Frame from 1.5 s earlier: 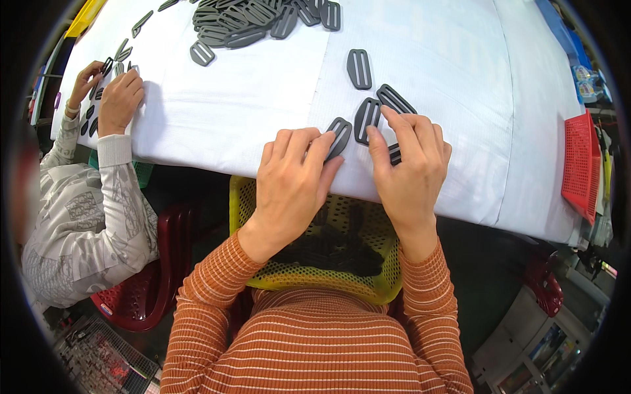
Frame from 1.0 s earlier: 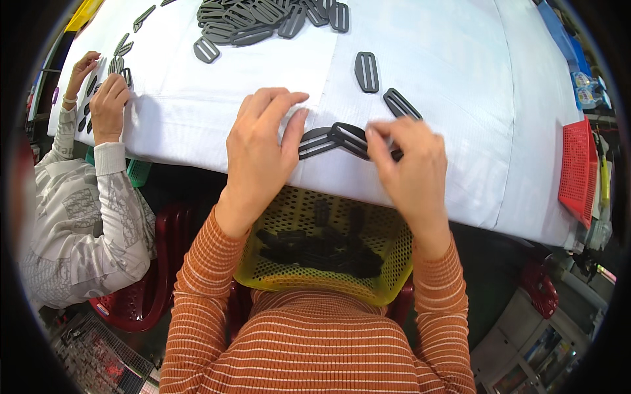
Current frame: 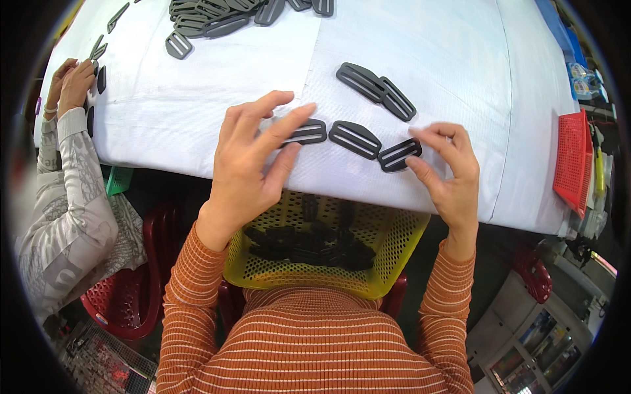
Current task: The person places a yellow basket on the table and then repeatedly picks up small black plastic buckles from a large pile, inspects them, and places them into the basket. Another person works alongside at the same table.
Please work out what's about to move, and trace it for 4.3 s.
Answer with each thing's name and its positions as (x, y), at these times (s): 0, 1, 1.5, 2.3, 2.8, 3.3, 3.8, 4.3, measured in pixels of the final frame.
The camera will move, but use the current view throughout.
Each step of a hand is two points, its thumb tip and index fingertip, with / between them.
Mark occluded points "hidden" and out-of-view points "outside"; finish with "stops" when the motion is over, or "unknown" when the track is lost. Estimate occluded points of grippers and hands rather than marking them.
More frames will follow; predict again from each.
black plastic buckle: (361, 82) (318, 197) hidden hidden hidden hidden hidden hidden
black plastic buckle: (396, 98) (355, 174) hidden hidden hidden hidden hidden hidden
black plastic buckle: hidden hidden hidden (356, 156) (359, 157) (360, 188) stops
black plastic buckle: hidden hidden hidden (329, 146) (282, 151) (288, 152) (294, 153) (300, 154)
black plastic buckle: hidden hidden hidden (347, 123) (347, 123) (345, 130) (352, 157) (348, 149)
black plastic buckle: hidden hidden hidden (366, 112) (366, 112) (366, 120) (389, 161) (390, 159)
black plastic buckle: hidden hidden hidden (385, 114) (385, 114) (383, 117) (382, 121) (389, 140)
black plastic buckle: hidden hidden hidden (389, 144) (423, 152) (423, 155) (422, 159) (422, 162)
left hand: (283, 143)/(308, 109) (181, 74)/(178, 55) (252, 34)/(250, 18) (314, 159)/(325, 131) (333, 168)/(337, 153) (325, 155)/(352, 134) (334, 167)/(355, 156) (331, 135)/(336, 111)
right hand: (407, 161)/(411, 128) (325, 254)/(306, 226) (339, 190)/(335, 172) (388, 158)/(394, 136) (432, 162)/(438, 139) (395, 142)/(376, 123) (401, 145)/(396, 128) (410, 121)/(411, 110)

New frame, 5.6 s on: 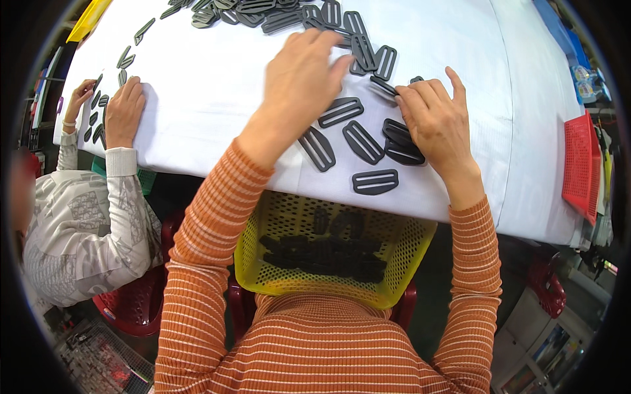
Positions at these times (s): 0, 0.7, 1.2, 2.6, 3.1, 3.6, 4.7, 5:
black plastic buckle: (375, 181) (375, 181) (375, 181) (375, 181) (375, 181) (375, 181) (375, 196) (362, 210)
black plastic buckle: (317, 149) (317, 149) (317, 149) (317, 149) (317, 149) (317, 149) (337, 183) (326, 181)
black plastic buckle: (404, 152) (404, 152) (404, 152) (404, 152) (404, 152) (404, 152) (404, 152) (396, 172)
black plastic buckle: (400, 133) (400, 133) (400, 133) (400, 133) (396, 133) (404, 131) (409, 149) (409, 149)
black plastic buckle: (385, 90) (387, 114) stops
black plastic buckle: hidden (310, 59) (309, 73) (317, 70) (315, 79) stops
black plastic buckle: (417, 84) hidden hidden (424, 96) (431, 115) stops
left hand: (347, 59)/(338, 41) (302, 71)/(303, 54) (302, 80)/(306, 61) (296, 66)/(296, 61) (291, 57)/(294, 49) (456, 306)/(469, 287) (317, 181)/(329, 167) (312, 162)/(318, 142)
right hand: (400, 101)/(401, 94) (381, 68)/(387, 51) (407, 77)/(406, 62) (422, 104)/(428, 94) (408, 140)/(408, 127) (410, 143)/(411, 127) (390, 208)/(391, 191) (393, 202)/(407, 180)

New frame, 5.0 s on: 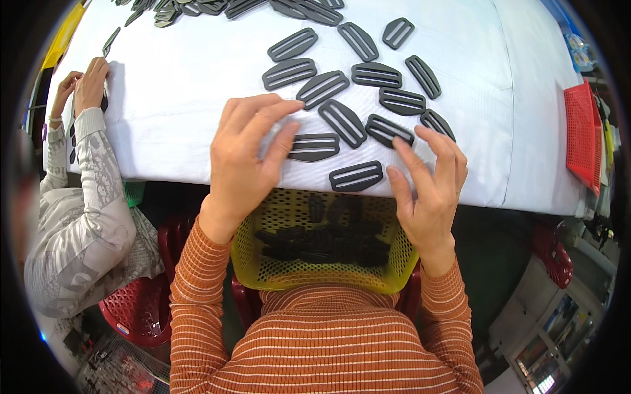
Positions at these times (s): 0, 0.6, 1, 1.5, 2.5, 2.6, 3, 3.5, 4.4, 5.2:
black plastic buckle: (438, 126) (433, 128) (423, 147) (418, 149) hidden hidden hidden hidden hidden hidden
black plastic buckle: (322, 90) (322, 90) (336, 135) (335, 146) hidden hidden hidden hidden hidden hidden
black plastic buckle: (289, 74) (289, 74) (289, 74) (302, 116) hidden hidden hidden hidden hidden hidden
black plastic buckle: (293, 44) (293, 44) (293, 44) (315, 84) hidden hidden hidden hidden hidden hidden
black plastic buckle: (423, 77) (423, 77) (423, 77) (406, 81) hidden hidden hidden hidden hidden hidden
black plastic buckle: hidden hidden (313, 11) (313, 11) (334, 2) (347, 40) (349, 108) stops
left hand: (296, 128)/(299, 105) (368, 238)/(389, 208) (320, 141)/(329, 118) (319, 85)/(323, 43) (330, 24)/(333, 4) (333, 52)/(338, 31) (326, 124)/(340, 84) (330, 131)/(343, 75) (337, 132)/(347, 82) (340, 131)/(346, 80)
right hand: (390, 165)/(402, 140) (441, 140)/(439, 121) (433, 147)/(438, 126) (402, 83)/(404, 50) unknown

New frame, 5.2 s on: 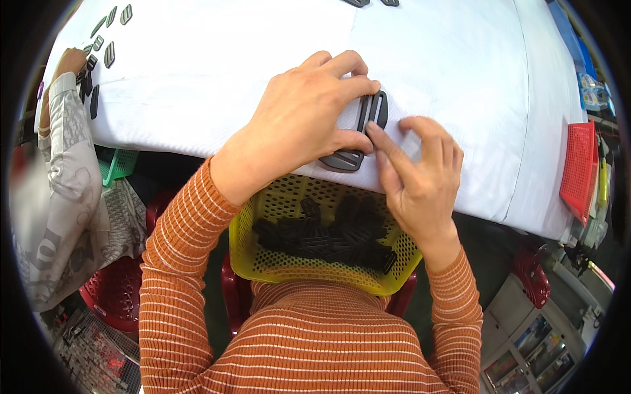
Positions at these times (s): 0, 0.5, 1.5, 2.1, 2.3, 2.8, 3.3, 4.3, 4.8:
black plastic buckle: (372, 116) (375, 103) (376, 111) (372, 99) (370, 99) (375, 102) (374, 101) (370, 97) (374, 103)
left hand: (358, 138)/(374, 85) (364, 127)/(377, 72) (357, 101)/(362, 72) (363, 128)/(368, 74) (360, 125)/(369, 71) (361, 129)/(373, 75) (359, 128)/(370, 74) (357, 123)/(369, 71) (360, 133)/(370, 78)
right hand: (380, 151)/(372, 124) (392, 127)/(386, 98) (574, 307)/(593, 286) (394, 134)/(392, 100) (381, 117)/(377, 83) (388, 130)/(381, 97) (391, 143)/(386, 107) (383, 123)/(383, 90) (384, 126)/(382, 92)

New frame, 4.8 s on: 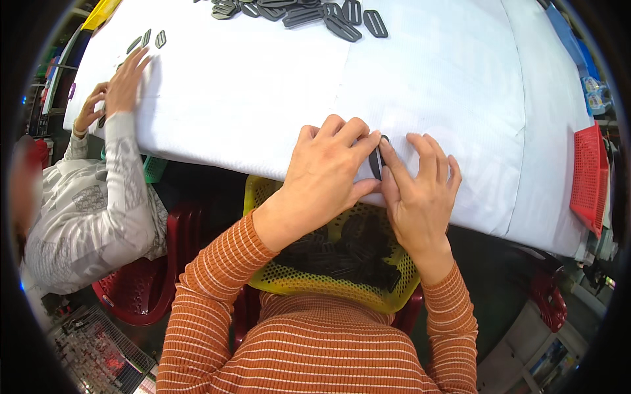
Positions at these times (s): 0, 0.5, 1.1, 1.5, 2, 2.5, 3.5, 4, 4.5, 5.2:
bunch of black plastic buckles: hidden hidden hidden outside (323, 2) (377, 55) (401, 57) stops
black plastic buckle: hidden hidden hidden hidden hidden (341, 85) (335, 136) (324, 129) stops
black plastic buckle: hidden hidden hidden hidden hidden (374, 93) (377, 167) (378, 156) stops
black plastic buckle: hidden hidden hidden hidden hidden hidden (401, 102) (411, 136) (405, 134) (405, 134)
black plastic buckle: hidden hidden hidden hidden hidden hidden (371, 85) (372, 80) (350, 95) (339, 91)
black plastic buckle: hidden hidden hidden hidden hidden hidden (438, 114) (435, 147) (436, 148) (449, 155)
left hand: (368, 183)/(376, 137) (294, 130)/(303, 95) (353, 170)/(369, 132) (347, 146)/(358, 120) (305, 15)/outside (338, 94)/(342, 57) (317, 152)/(328, 117) (325, 115)/(355, 88) (325, 114)/(340, 91) (317, 82)/(325, 69)
right hand: (388, 176)/(387, 149) (550, 375)/(492, 377) (573, 348)/(495, 373) (442, 111)/(425, 114) outside (388, 38)/(377, 32) (400, 175)/(393, 153) (421, 163)/(423, 144) (437, 163)/(441, 136) (455, 159)/(456, 156)

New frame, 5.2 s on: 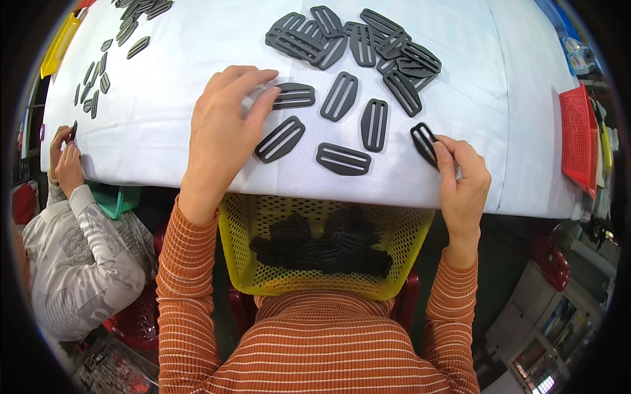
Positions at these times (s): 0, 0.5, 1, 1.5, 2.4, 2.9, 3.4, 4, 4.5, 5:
black plastic buckle: (339, 96) (339, 96) (339, 96) (337, 119) hidden hidden hidden hidden hidden hidden
black plastic buckle: (290, 96) (288, 102) (288, 102) (311, 92) hidden hidden hidden hidden hidden hidden
black plastic buckle: (427, 145) (413, 165) (410, 166) (410, 166) hidden hidden hidden hidden hidden hidden
black plastic buckle: (402, 93) (402, 93) (402, 93) (402, 93) (404, 98) (378, 166) stops
black plastic buckle: hidden hidden hidden hidden hidden (332, 129) (317, 188) stops
black plastic buckle: hidden hidden hidden hidden hidden (273, 79) (275, 109) (281, 150) stops
black plastic buckle: hidden hidden hidden hidden hidden (333, 54) (333, 54) (298, 88) (287, 116) (287, 116)
black plastic buckle: hidden hidden hidden hidden hidden (289, 33) (289, 33) (284, 37) (255, 94) (246, 98)
black plastic buckle: hidden hidden hidden hidden (330, 23) (330, 23) (330, 23) (330, 23) (330, 23) (326, 79)
left hand: (265, 89)/(272, 71) (241, 109)/(251, 90) (236, 122)/(248, 99) (353, 168)/(373, 120) (356, 183)/(382, 164) (315, 120)/(325, 101) (252, 110)/(271, 81) (266, 60)/(258, 45) (230, 86)/(236, 73) (204, 119)/(206, 89)
right hand: (434, 148)/(435, 143) (400, 162)/(403, 139) (405, 139)/(406, 112) (417, 168)/(419, 150) (408, 117)/(413, 93) (370, 97)/(367, 78) (340, 112)/(340, 91) (316, 98)/(305, 81) (298, 74)/(300, 62) (334, 110)/(308, 98)

